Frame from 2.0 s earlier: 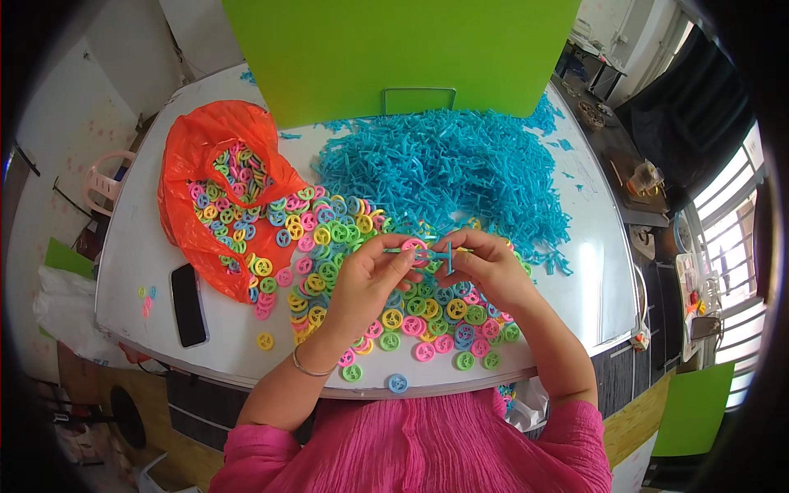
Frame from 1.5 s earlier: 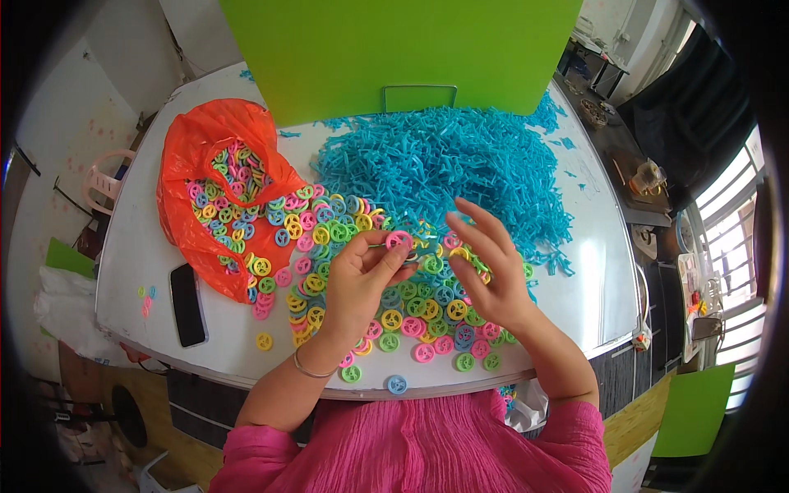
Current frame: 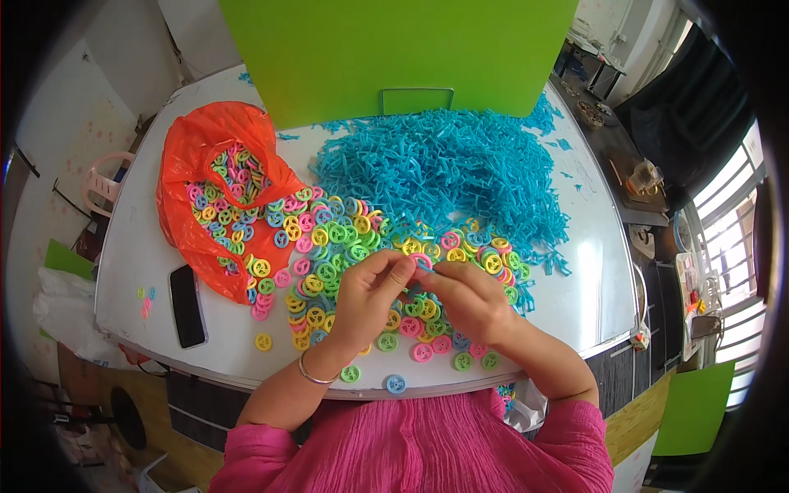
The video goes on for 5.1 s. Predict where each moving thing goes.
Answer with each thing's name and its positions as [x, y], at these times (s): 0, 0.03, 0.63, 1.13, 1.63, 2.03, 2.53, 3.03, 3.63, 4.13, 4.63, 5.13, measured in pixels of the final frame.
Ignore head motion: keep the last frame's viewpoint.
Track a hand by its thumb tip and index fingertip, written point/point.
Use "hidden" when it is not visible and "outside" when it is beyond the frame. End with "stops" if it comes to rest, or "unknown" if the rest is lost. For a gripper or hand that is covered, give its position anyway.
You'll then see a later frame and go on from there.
pink plastic wheel: [420, 264] [419, 266] [416, 269] [416, 265] [429, 268] [439, 270] [428, 279] [464, 264] [454, 265] [426, 286] [438, 259] [450, 231]
small blue plastic toy frame: hidden hidden hidden [421, 272] [435, 258] [446, 246] [440, 252] [473, 230] [453, 235] [437, 261] [447, 251] [456, 242]
pink plastic wheel: [412, 327] [412, 327] [412, 327] [412, 327] [412, 327] [412, 327] [412, 327] [412, 326] [415, 264] stops
left hand: [409, 261]/[417, 266] [409, 261]/[418, 266] [410, 267]/[411, 267] [413, 262]/[408, 256] [404, 254]/[415, 278] [419, 265]/[425, 273] [420, 270]/[422, 274] [409, 323]/[410, 310] [414, 268]/[417, 263] [411, 260]/[415, 261] [407, 264]/[412, 264] [400, 252]/[416, 237]
right hand: [433, 286]/[426, 275] [432, 286]/[425, 276] [443, 290]/[425, 277] [437, 279]/[435, 256] [441, 301]/[420, 296] [452, 250]/[447, 250] [438, 266]/[434, 252] [476, 236]/[459, 226] [464, 235]/[454, 231] [432, 270]/[424, 256] [429, 282]/[426, 257] [439, 271]/[434, 247]

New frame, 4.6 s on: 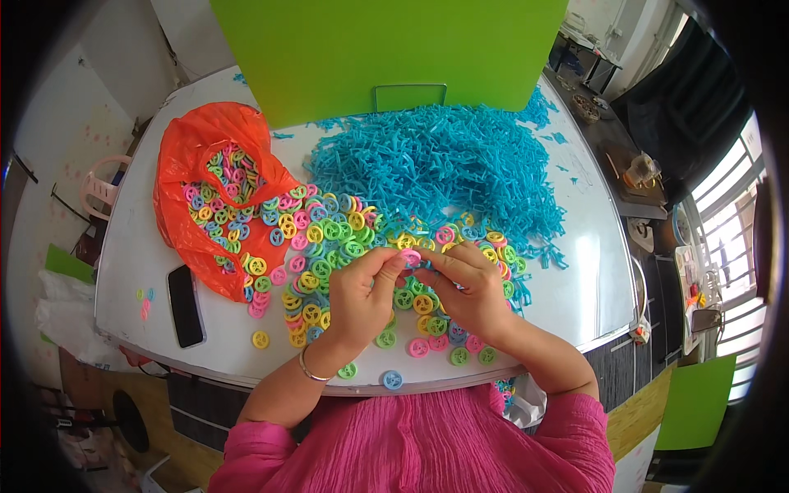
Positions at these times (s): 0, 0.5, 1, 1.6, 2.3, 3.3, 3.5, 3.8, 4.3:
pink plastic wheel: [432, 253] [444, 226] [455, 199] [519, 336] hidden hidden hidden hidden hidden
small blue plastic toy frame: [441, 246] [450, 236] [459, 227] [500, 321] hidden hidden hidden hidden hidden
pink plastic wheel: [409, 258] [412, 255] [470, 220] [484, 333] hidden hidden hidden hidden hidden
pink plastic wheel: hidden hidden hidden hidden [409, 257] [409, 257] [407, 258] [410, 253] [426, 256]
small blue plastic toy frame: hidden hidden hidden hidden hidden hidden [453, 231] [454, 241] [443, 257]
left hand: [401, 259]/[406, 260] [393, 247]/[410, 232] [421, 278]/[415, 229] [406, 263]/[391, 218] [462, 392]/[492, 342] [394, 274]/[386, 261] [405, 256]/[396, 245] [413, 259]/[408, 253] [418, 257]/[423, 248]
right hand: [424, 276]/[419, 252] [434, 266]/[427, 241] [468, 214]/[450, 219] [504, 315]/[491, 325] [518, 291]/[514, 263] [438, 232]/[438, 216] [454, 241]/[453, 227] [451, 253]/[449, 236] [438, 268]/[437, 249]

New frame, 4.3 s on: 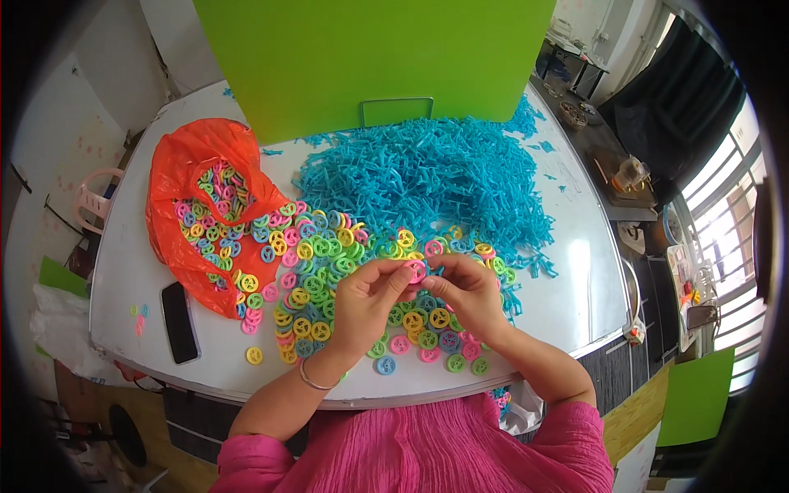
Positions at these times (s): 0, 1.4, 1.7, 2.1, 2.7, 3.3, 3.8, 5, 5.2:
pink plastic wheel: [414, 271] [422, 283] [421, 277] [425, 286] [436, 312] [440, 309] [433, 307] [477, 277] [480, 275]
small blue plastic toy frame: [432, 271] [433, 288] [433, 284] [436, 290] [440, 298] [437, 290] [435, 300] [471, 256] [475, 257]
pink plastic wheel: hidden hidden hidden hidden [370, 235] [419, 277] [412, 285] [394, 286] [394, 283]
left hand: [407, 273]/[412, 263] [415, 287]/[419, 276] [415, 280]/[416, 267] [408, 277]/[416, 275] [367, 241]/[362, 238] [409, 277]/[418, 272] [402, 278]/[408, 279] [396, 278]/[388, 276] [378, 269]/[370, 267]
right hand: [426, 283]/[426, 263] [424, 296]/[428, 278] [426, 297]/[427, 261] [437, 319]/[421, 308] [438, 279]/[428, 271] [439, 276]/[429, 265] [434, 291]/[427, 280] [469, 240]/[458, 241] [473, 237]/[463, 238]

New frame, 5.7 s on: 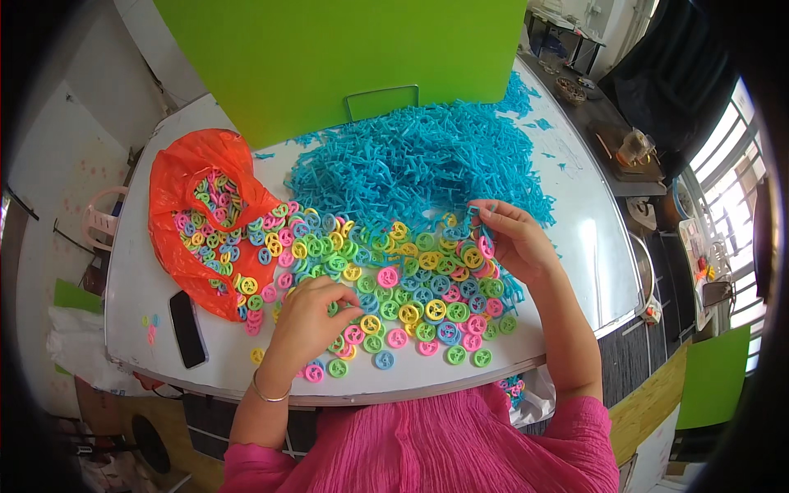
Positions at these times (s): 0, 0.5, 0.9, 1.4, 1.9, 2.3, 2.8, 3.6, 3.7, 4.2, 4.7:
pink plastic wheel: [486, 246] [477, 255] [436, 308] [433, 308] [428, 315] [431, 324] [450, 314] [453, 322] [444, 327] [450, 323] hidden
small blue plastic toy frame: [476, 226] [469, 234] [424, 289] [420, 295] [420, 303] [428, 308] [439, 298] [444, 304] [437, 306] [443, 304] hidden
pink plastic wheel: [354, 334] [363, 307] [406, 270] [401, 288] [400, 293] [406, 291] [417, 286] [422, 290] [416, 291] [423, 289] hidden
left hand: [360, 316]/[353, 305] [362, 312]/[356, 301] [395, 270]/[400, 262] [393, 278]/[395, 277] [391, 283]/[393, 286] [400, 290]/[397, 293] [401, 288]/[400, 289] [415, 299]/[416, 289] [413, 293]/[413, 293] [418, 295]/[414, 293] [339, 258]/[351, 251]
right hand: [488, 209]/[472, 205] [475, 220]/[462, 217] [426, 282]/[422, 277] [418, 286]/[408, 275] [413, 296]/[412, 290] [416, 283]/[414, 289] [421, 271]/[417, 284] [435, 276]/[425, 269] [431, 284]/[421, 277] [438, 275]/[430, 259] [528, 394]/[516, 388]

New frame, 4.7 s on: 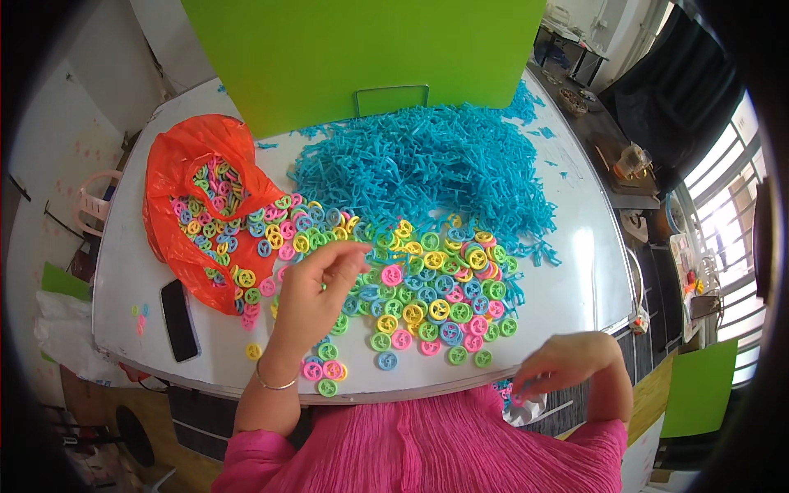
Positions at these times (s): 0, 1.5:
left hand: [350, 254]/[361, 247] [360, 272]/[356, 253]
right hand: [527, 397]/[514, 390] [401, 247]/[399, 230]

